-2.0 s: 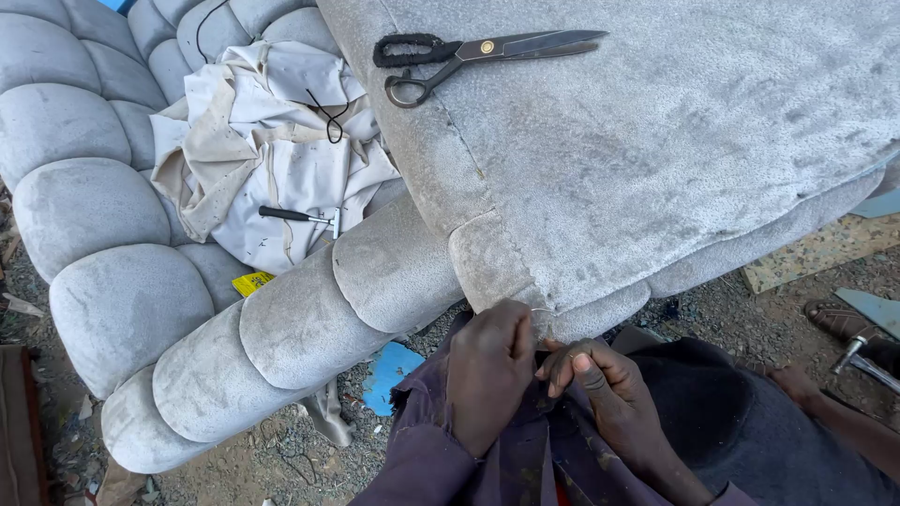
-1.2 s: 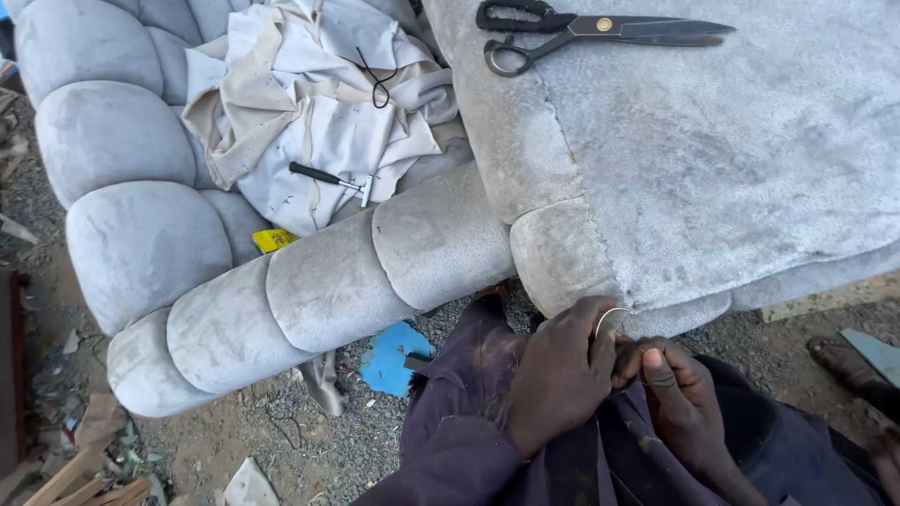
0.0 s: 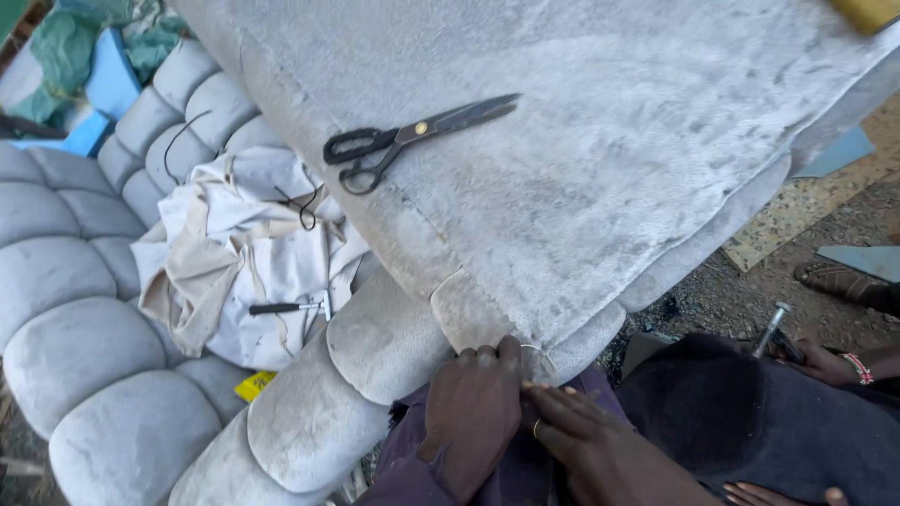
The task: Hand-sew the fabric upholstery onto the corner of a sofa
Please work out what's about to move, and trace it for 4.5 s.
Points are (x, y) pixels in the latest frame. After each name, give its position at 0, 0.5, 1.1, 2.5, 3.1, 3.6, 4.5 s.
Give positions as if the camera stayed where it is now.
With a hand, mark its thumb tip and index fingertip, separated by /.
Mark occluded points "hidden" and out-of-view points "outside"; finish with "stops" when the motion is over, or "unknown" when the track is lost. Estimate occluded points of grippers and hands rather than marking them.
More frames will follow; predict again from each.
curved upholstery needle: (534, 349) (551, 356) hidden (345, 458) (349, 440) (478, 423) (546, 373)
yellow sewing thread: (536, 379) (548, 427) hidden (474, 456) (483, 426) (563, 423) (605, 409)
left hand: (513, 370)/(510, 361) (533, 353)/(513, 329) (594, 403)/(600, 393) (353, 459)/(367, 472) (361, 444)/(373, 452) (474, 429)/(480, 406) (540, 390)/(542, 386)
right hand: (536, 459)/(509, 429) (588, 369)/(591, 381) (603, 413)/(630, 433) (590, 396)/(567, 393) (572, 367)/(556, 390) (613, 382)/(610, 411) (612, 345)/(607, 376)

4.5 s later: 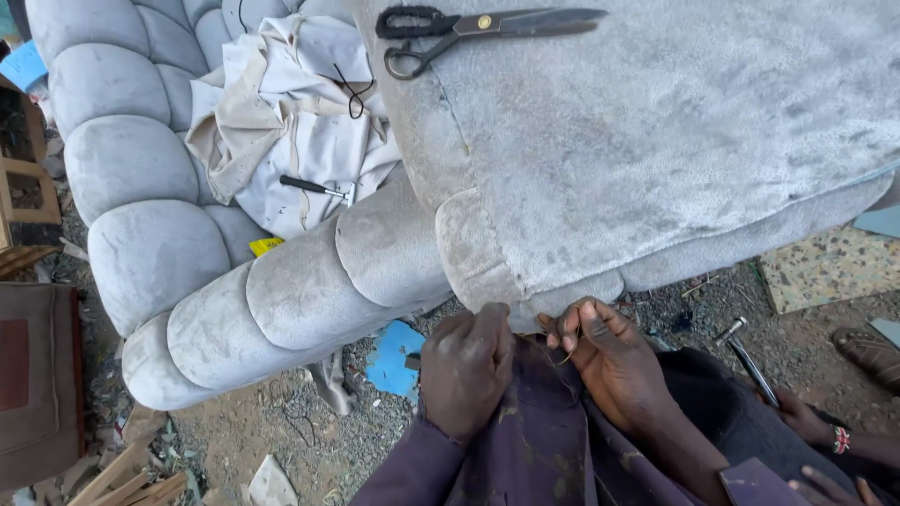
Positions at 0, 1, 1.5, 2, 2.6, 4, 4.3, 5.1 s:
curved upholstery needle: (515, 305) (525, 299) (519, 301) (518, 301) (536, 299) (536, 293) (541, 292) (561, 292)
yellow sewing thread: (557, 357) (538, 344) (540, 347) (541, 351) (551, 355) (570, 361) (569, 356) hidden
left hand: (503, 319)/(506, 316) (513, 307)/(513, 308) (508, 316)/(517, 308) (503, 317)/(504, 331) (516, 335)/(517, 341) (524, 309)/(530, 332) (536, 297)/(536, 314) (539, 300)/(524, 295)
right hand: (590, 302)/(573, 329) (582, 297)/(571, 328) (594, 303)/(583, 332) (592, 309)/(570, 333) (593, 308)/(573, 332) (606, 305)/(584, 329) (604, 301)/(581, 332) (597, 341)/(586, 340)

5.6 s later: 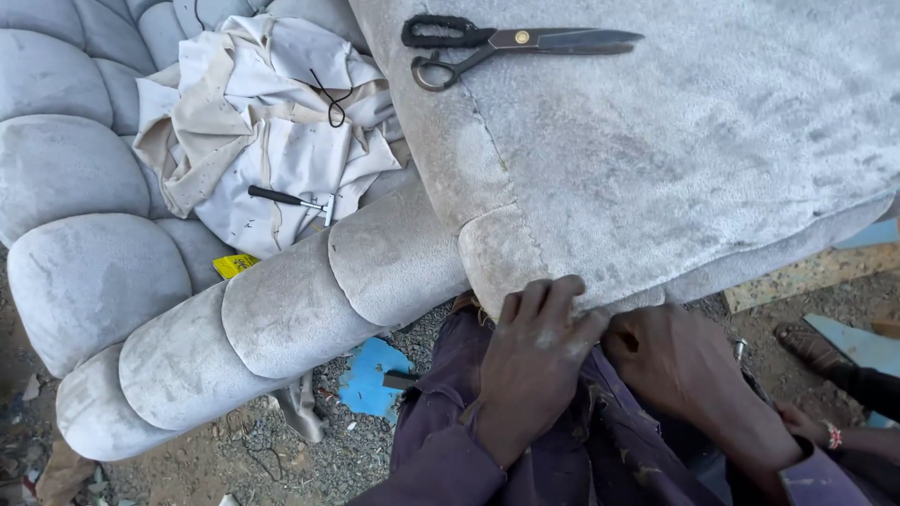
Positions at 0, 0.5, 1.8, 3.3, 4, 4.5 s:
curved upholstery needle: hidden hidden (271, 377) (555, 318) (565, 317) (578, 308)
yellow sewing thread: hidden hidden (471, 421) (596, 417) (577, 414) (569, 412)
left hand: (598, 327)/(599, 310) (630, 328)/(635, 318) (285, 377)/(289, 368) (543, 340)/(548, 340) (562, 324)/(566, 326) (564, 313)/(571, 321)
right hand: (621, 338)/(633, 360) (645, 355)/(666, 398) (613, 361)/(584, 360) (595, 368)/(574, 380) (599, 357)/(580, 370) (603, 357)/(584, 369)

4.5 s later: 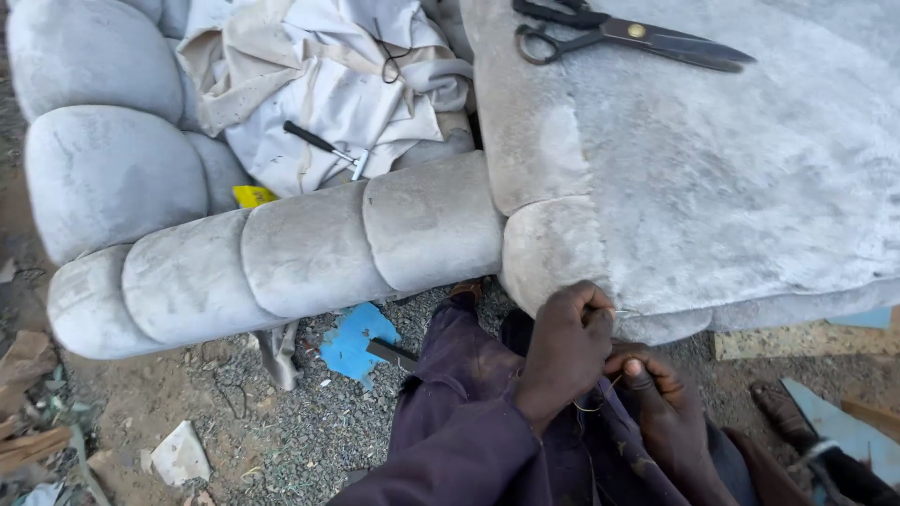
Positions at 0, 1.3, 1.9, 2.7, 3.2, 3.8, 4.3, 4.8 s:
curved upholstery needle: (623, 311) (612, 318) hidden hidden (391, 391) (491, 359) (606, 323) (614, 324)
yellow sewing thread: (588, 408) (620, 380) (596, 372) (564, 361) (526, 416) (660, 386) (630, 380) (641, 393)
left hand: (607, 313)/(613, 322) (588, 327)/(581, 321) (630, 324)/(613, 303) (522, 358)/(530, 371) (391, 398)/(406, 408) (702, 380)/(709, 375) (587, 338)/(593, 334) (611, 346)/(609, 331)
right hand: (630, 364)/(606, 371) (649, 398)/(634, 353) (642, 311)/(660, 341) (622, 382)/(587, 381) (650, 361)/(626, 370) (714, 341)/(693, 367) (691, 346)/(670, 367) (684, 345)/(664, 368)

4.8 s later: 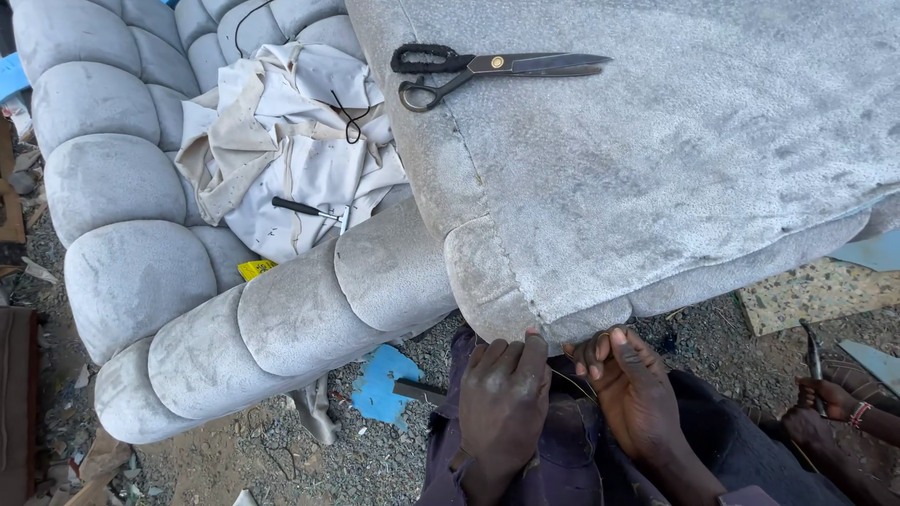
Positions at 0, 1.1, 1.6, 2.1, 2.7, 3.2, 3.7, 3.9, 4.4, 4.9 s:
curved upholstery needle: (541, 329) hidden (610, 308) (485, 390) (397, 447) (500, 338) (541, 323) (537, 324) (548, 318) (544, 324)
yellow sewing thread: (579, 391) (578, 374) hidden hidden (490, 433) (547, 403) (580, 377) (580, 372) (564, 367) hidden
left hand: (542, 350)/(538, 336) (551, 341)/(559, 328) (583, 332)/(588, 307) (642, 321)/(648, 310) (407, 439)/(415, 443) (488, 354)/(488, 353) (530, 337)/(528, 338) (529, 343)/(526, 343) (538, 326)/(544, 331) (540, 338)/(548, 327)
right hand: (617, 335)/(602, 361) (575, 390)/(557, 364) (623, 312)/(638, 318) (657, 335)/(680, 355) (566, 366)/(540, 374) (594, 372)/(573, 384) (585, 384)/(565, 396) (584, 384)/(565, 400) (568, 385)/(556, 405) (564, 378)/(561, 384)

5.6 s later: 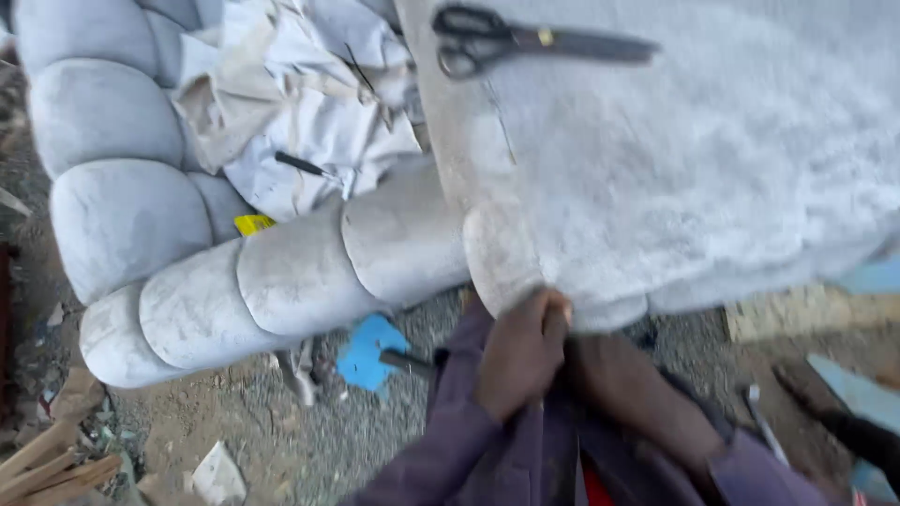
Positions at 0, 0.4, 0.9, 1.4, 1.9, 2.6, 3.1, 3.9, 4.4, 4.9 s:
curved upholstery needle: (580, 317) (590, 316) (575, 319) (591, 320) (586, 319) (590, 324) (535, 324) (453, 323) (576, 316) (562, 318)
yellow sewing thread: hidden hidden (571, 366) hidden hidden hidden hidden (527, 350) (596, 368) (592, 367)
left hand: (567, 318)/(567, 320) (563, 320)/(560, 312) (559, 305)/(545, 303) (561, 336)/(565, 313) (562, 323)/(560, 322) (579, 311)/(577, 316) (647, 358)/(665, 353) (435, 337)/(449, 323) (548, 328)/(551, 330) (548, 334)/(558, 328)
right hand: (589, 362)/(591, 369) (617, 313)/(632, 328) (592, 327)/(610, 356) (621, 335)/(613, 345) (603, 331)/(605, 348) (599, 322)/(607, 342) (666, 365)/(676, 387) (628, 340)/(601, 352) (603, 355)/(580, 368) (596, 358)/(576, 371)

